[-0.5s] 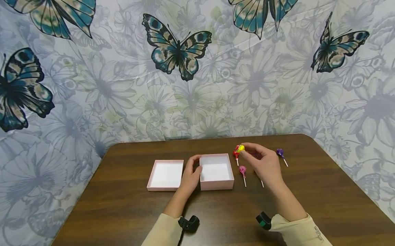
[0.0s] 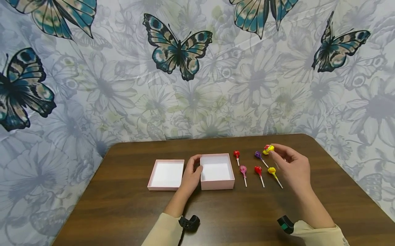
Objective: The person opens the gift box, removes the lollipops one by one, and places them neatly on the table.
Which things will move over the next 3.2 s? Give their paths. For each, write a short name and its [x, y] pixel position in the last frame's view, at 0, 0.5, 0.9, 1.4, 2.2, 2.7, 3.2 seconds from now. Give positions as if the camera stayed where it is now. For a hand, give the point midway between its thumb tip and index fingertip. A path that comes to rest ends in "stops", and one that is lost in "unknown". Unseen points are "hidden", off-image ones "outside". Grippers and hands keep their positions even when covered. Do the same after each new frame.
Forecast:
yellow lollipop: [270, 148] [288, 152] [290, 157] [289, 166] [287, 170] stops
right hand: [272, 149] [290, 152] [294, 158] [293, 166] [291, 171] stops

